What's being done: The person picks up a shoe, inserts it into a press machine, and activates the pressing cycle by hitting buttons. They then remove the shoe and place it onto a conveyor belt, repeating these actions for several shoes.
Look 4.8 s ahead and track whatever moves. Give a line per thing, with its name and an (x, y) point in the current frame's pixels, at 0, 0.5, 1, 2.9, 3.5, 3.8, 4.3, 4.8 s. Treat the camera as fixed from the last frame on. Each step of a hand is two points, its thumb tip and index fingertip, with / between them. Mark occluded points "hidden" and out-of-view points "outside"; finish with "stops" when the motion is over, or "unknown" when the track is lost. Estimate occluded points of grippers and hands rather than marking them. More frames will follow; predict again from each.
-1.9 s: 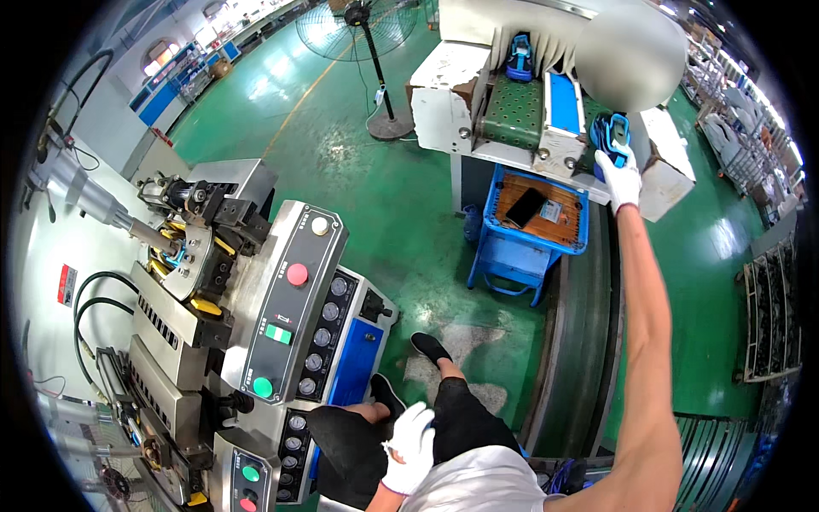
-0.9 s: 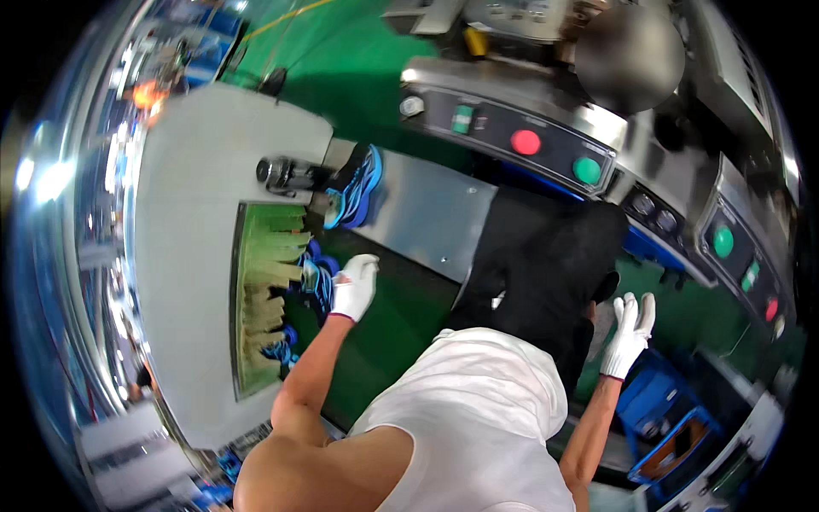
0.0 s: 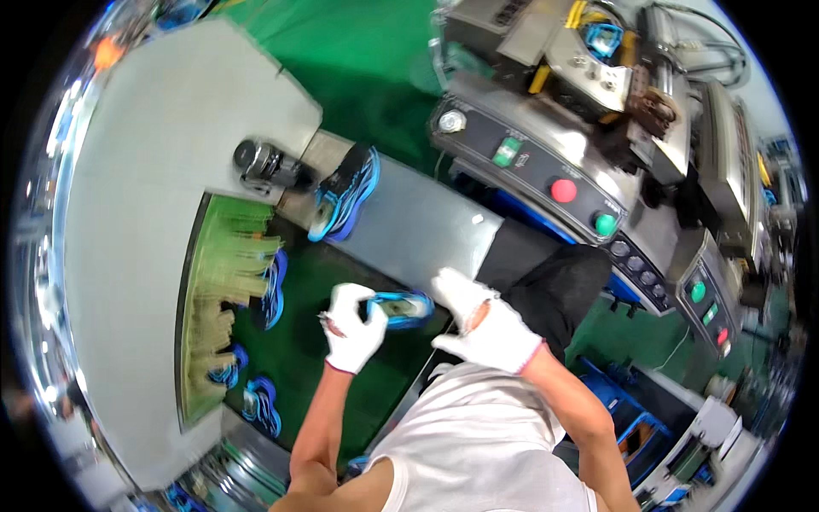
black and blue sneaker: (397, 308) (593, 297) (621, 335) (612, 32) (612, 32) (612, 32) hidden hidden
black and blue sneaker: (601, 38) (601, 38) (567, 39) (392, 214) (488, 266) (596, 341) (672, 459) (695, 471)
left hand: (374, 306)/(369, 294) (613, 104)/(623, 67) (590, 32)/(574, 7) (399, 245)/(387, 212) (486, 205)/(486, 217) (636, 292)/(619, 302) (622, 432)/(643, 427) (574, 364)/(582, 357)
right hand: (443, 324)/(441, 280) (584, 331)/(582, 292) (613, 378)/(614, 339) (554, 164)/(594, 107) (535, 332)/(578, 273) (555, 378)/(605, 342) (667, 461)/(664, 470) (697, 458)/(682, 469)

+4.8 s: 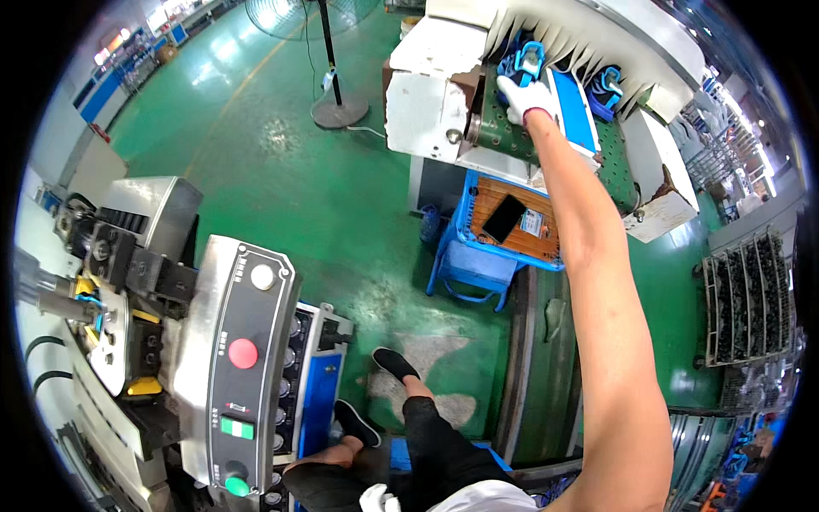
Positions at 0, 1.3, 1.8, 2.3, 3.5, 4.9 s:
black and blue sneaker: hidden outside outside outside (367, 416) (115, 330)
black and blue sneaker: (90, 307) (90, 307) (90, 307) (90, 307) (129, 311) outside
left hand: (394, 497)/(384, 486) outside outside outside (99, 301)/(97, 291) outside
right hand: (499, 81)/(524, 95) (298, 479)/(275, 461) outside outside (417, 445)/(404, 399) (122, 337)/(118, 296)

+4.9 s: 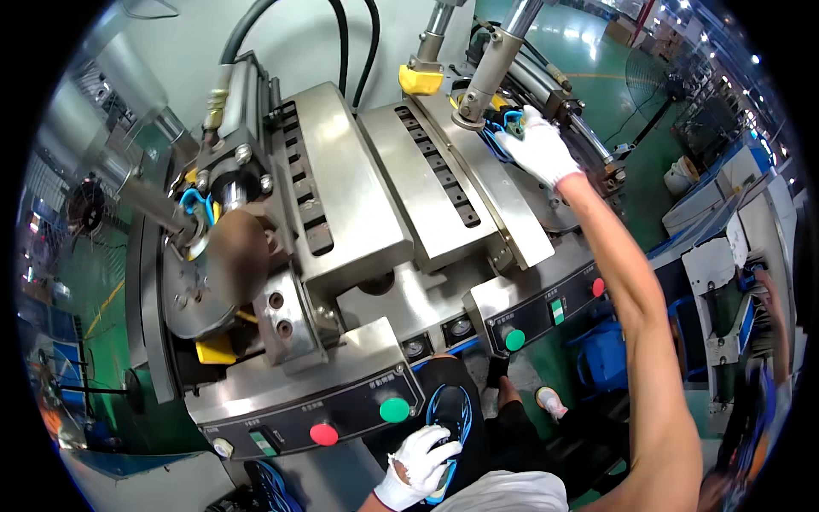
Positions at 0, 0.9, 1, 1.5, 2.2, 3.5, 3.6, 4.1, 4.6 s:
black and blue sneaker: (504, 131) (518, 103) stops
black and blue sneaker: (447, 433) (487, 458) (483, 456) (493, 455) (743, 398) hidden hidden hidden hidden
left hand: (450, 465)/(459, 446) (455, 421)/(457, 419) (452, 416)/(454, 417) (474, 392)/(479, 414) (511, 440)/(517, 426) (375, 506)/(372, 503) outside outside outside/(351, 510)
right hand: (500, 140)/(517, 120) (477, 492)/(491, 437) (474, 487)/(486, 434) (498, 482)/(498, 437) (722, 403)/(724, 406) (504, 408)/(497, 384) (482, 419)/(468, 398) (413, 476)/(392, 460) outside/(350, 495)

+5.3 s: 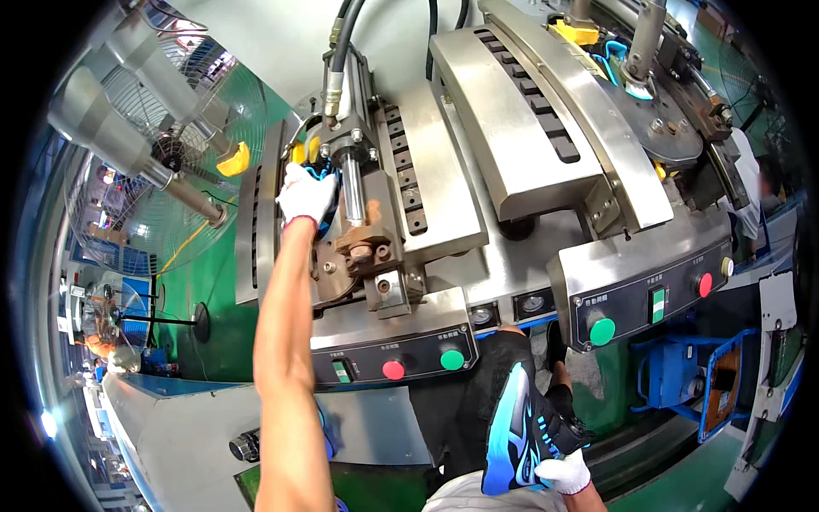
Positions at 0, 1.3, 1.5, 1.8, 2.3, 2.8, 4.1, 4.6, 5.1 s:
black and blue sneaker: (321, 186) (346, 428) (344, 425) (340, 419) (350, 440) (460, 464) hidden hidden hidden
black and blue sneaker: (525, 430) (348, 165) (350, 169) (288, 180) stops
left hand: (333, 175)/(299, 170) (365, 447)/(340, 436) (364, 448)/(339, 438) (361, 441)/(337, 430) (352, 435)/(349, 433) (408, 400)/(441, 412) (509, 402)/(508, 396) (502, 402)/(502, 397) (520, 423)/(527, 400)
right hand: (537, 468)/(529, 420) (338, 159)/(345, 144) (342, 161)/(348, 149) (285, 220)/(302, 174) (436, 380)/(425, 333) (462, 496)/(482, 436) unknown

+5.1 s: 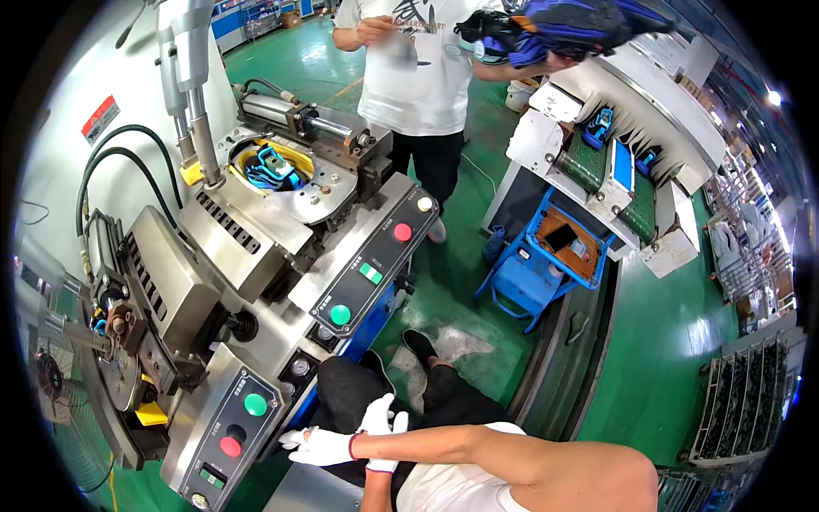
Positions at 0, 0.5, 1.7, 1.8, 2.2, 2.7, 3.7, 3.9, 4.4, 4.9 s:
black and blue sneaker: hidden hidden outside outside outside outside (333, 421) (398, 381) (441, 318) (447, 314)
left hand: (399, 416)/(383, 397) (405, 416)/(390, 392) (371, 412)/(357, 403) (360, 442)/(350, 437) outside outside (358, 397)/(354, 396) (426, 344)/(413, 309) (251, 174)/(231, 163) (246, 146)/(243, 134)
right hand: (293, 460)/(281, 442) (325, 471)/(318, 455) (301, 461)/(280, 445) (305, 469)/(285, 456) (326, 439)/(320, 430) (330, 440)/(321, 430) (377, 435)/(368, 393) (416, 388)/(411, 352) (467, 349)/(458, 338) (469, 347)/(470, 335)

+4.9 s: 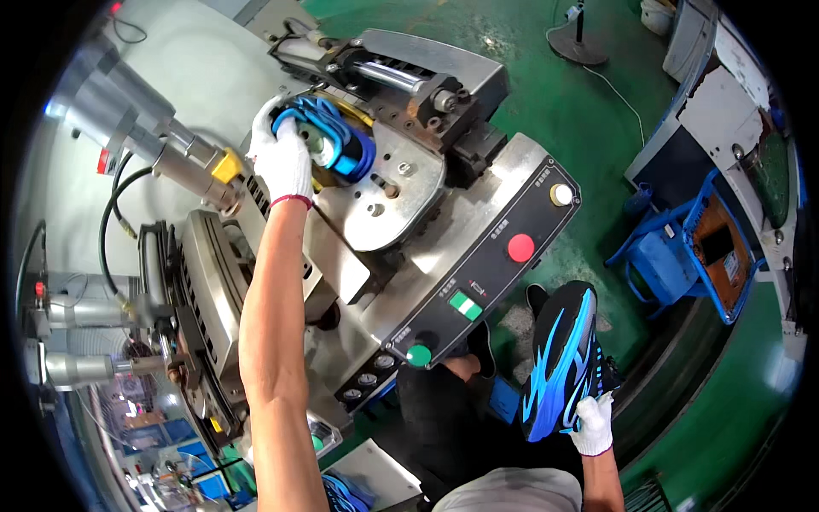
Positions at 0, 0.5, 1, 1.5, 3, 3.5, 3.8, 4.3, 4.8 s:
black and blue sneaker: (326, 134) (420, 442) (432, 444) (430, 442) (588, 383) (653, 429) (660, 503) outside outside
black and blue sneaker: (566, 362) (483, 324) (275, 157) (182, 292) (182, 292) hidden hidden hidden hidden
left hand: (285, 117)/(279, 100) (392, 459)/(400, 458) (422, 484)/(429, 478) (434, 483)/(439, 476) (465, 427)/(460, 406) (400, 416)/(403, 404) (395, 413)/(396, 399) (399, 404)/(398, 391) (397, 404)/(395, 392)
right hand: (575, 403)/(587, 371) (557, 294)/(572, 259) (322, 128)/(345, 100) (314, 187)/(311, 129) (587, 409)/(600, 379) (643, 451)/(668, 440) (661, 504)/outside outside outside

